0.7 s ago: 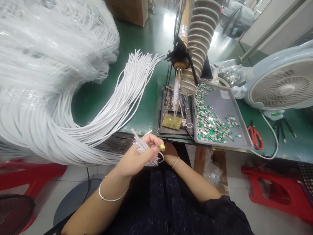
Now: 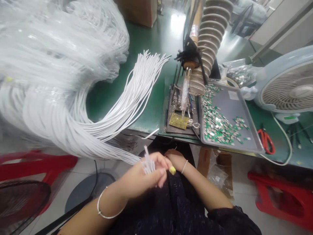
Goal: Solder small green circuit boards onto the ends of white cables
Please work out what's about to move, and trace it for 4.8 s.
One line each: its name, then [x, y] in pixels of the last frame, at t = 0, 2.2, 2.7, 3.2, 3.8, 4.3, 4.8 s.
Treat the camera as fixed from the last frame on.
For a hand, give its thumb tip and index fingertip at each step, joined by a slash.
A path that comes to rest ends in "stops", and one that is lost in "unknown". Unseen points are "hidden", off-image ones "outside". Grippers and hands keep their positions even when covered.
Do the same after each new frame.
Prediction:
bunch of white cables: [148, 165] [174, 157] [169, 156] [169, 157] [165, 159] [171, 165] [174, 165]
left hand: [166, 170]/[165, 171] [175, 159]/[180, 154] [176, 158]/[174, 162] [175, 159]/[175, 159] [174, 159]/[175, 166] [183, 166]/[180, 173] [185, 169]/[182, 173]
right hand: [163, 154]/[164, 150] [179, 160]/[182, 162] [206, 155]/[199, 152] [203, 159]/[199, 161] [192, 157]/[187, 158] [186, 166]/[185, 172] [199, 159]/[199, 163]

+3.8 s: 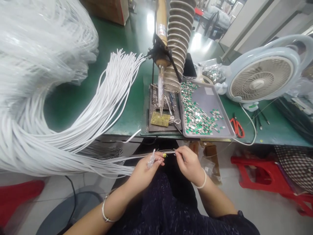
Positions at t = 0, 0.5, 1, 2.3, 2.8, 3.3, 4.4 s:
bunch of white cables: [152, 161] [157, 165] [161, 164] [146, 154] [136, 139] [140, 132] [147, 135]
solder wire: hidden hidden hidden [237, 150] [250, 140] [247, 153] [224, 137]
left hand: [161, 159]/[163, 165] [169, 163]/[168, 170] [172, 166]/[170, 170] [161, 152]/[158, 156] [155, 136]/[154, 139] [157, 130]/[155, 136] [163, 131]/[161, 135]
right hand: [178, 153]/[174, 155] [172, 163]/[172, 169] [186, 155]/[187, 158] [224, 154]/[218, 158] [216, 130]/[207, 129] [194, 123]/[191, 126] [165, 130]/[164, 133]

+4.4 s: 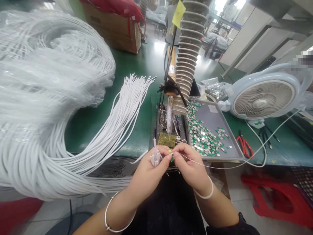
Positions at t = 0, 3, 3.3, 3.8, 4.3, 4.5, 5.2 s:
bunch of white cables: [156, 157] [148, 145] [152, 147] stops
solder wire: [235, 166] [238, 176] [247, 178] [238, 180] [239, 183] [240, 184] [243, 189]
small green circuit board: [173, 158] [170, 142] [171, 144] [171, 143] [171, 143] [171, 141] [172, 140]
left hand: [172, 154]/[170, 158] [163, 144]/[159, 151] [170, 145]/[164, 151] [167, 144]/[165, 148] stops
right hand: [174, 152]/[173, 155] [180, 156]/[173, 151] stops

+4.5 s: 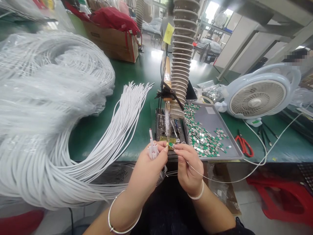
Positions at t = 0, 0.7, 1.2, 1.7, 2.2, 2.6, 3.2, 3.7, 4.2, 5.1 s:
bunch of white cables: [153, 150] [152, 149] [153, 152] [152, 157] [152, 156] [153, 150] [152, 146] [151, 146] [154, 155] [150, 165]
solder wire: [237, 181] [240, 185] [238, 183] [246, 191] [244, 188] [238, 177] [237, 177] [239, 177] [238, 175] [259, 177]
small green circuit board: [171, 144] [171, 143] [170, 145] [171, 153] [169, 150] [169, 144] [168, 141] [168, 140] [169, 148] hidden
left hand: [167, 147]/[163, 153] [167, 146]/[163, 152] [166, 148]/[163, 155] [167, 152]/[167, 156] [168, 154]/[165, 161] [169, 148]/[164, 156] [168, 145]/[164, 151] [167, 145]/[164, 151] [168, 152]/[167, 159] [163, 160]/[165, 168]
right hand: [180, 158]/[174, 152] [179, 157]/[173, 152] [179, 159]/[172, 154] [177, 156]/[172, 155] [178, 158]/[172, 152] [180, 156]/[173, 152] [178, 154]/[171, 149] [177, 154]/[170, 149] [178, 157]/[170, 153] [194, 138]/[189, 137]

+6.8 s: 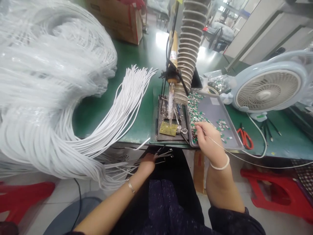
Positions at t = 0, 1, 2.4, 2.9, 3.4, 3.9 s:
bunch of white cables: [132, 168] [152, 144] [153, 138] [154, 135] [154, 131] [154, 130]
solder wire: [259, 166] [259, 163] [241, 172] [243, 169] [241, 168] [240, 167]
small green circuit board: hidden [196, 126] [172, 135] [172, 132] [173, 128] [173, 127]
left hand: [160, 159]/[158, 155] [168, 142]/[167, 143] [168, 137]/[167, 142] [168, 133]/[166, 137] [168, 130]/[167, 130] [169, 129]/[168, 129]
right hand: [198, 127]/[193, 126] [199, 127]/[195, 128] [179, 142]/[174, 135] [181, 145]/[177, 138] [178, 140]/[173, 133] [177, 139]/[173, 132]

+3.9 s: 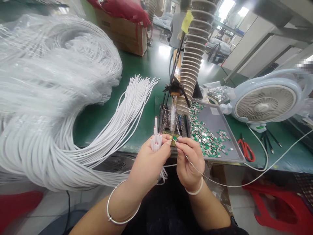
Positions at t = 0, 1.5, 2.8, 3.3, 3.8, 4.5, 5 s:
bunch of white cables: [156, 141] [156, 144] [155, 143] [157, 150] [157, 142] [156, 140] [157, 151]
solder wire: [245, 185] [247, 182] [241, 176] [241, 178] [235, 171] [239, 173] [236, 172]
small green circuit board: [175, 138] [172, 140] [172, 138] [171, 144] [171, 137] [172, 136] [171, 144]
left hand: [171, 140]/[170, 140] [170, 145]/[169, 148] [169, 143]/[169, 145] [169, 149]/[169, 152] [170, 143]/[168, 146] [170, 141]/[169, 145] [170, 149]/[169, 154]
right hand: [179, 151]/[175, 145] [182, 152]/[177, 146] [179, 150]/[173, 146] [181, 154]/[174, 150] [180, 150]/[175, 147] [180, 150]/[175, 146] [180, 154]/[173, 151]

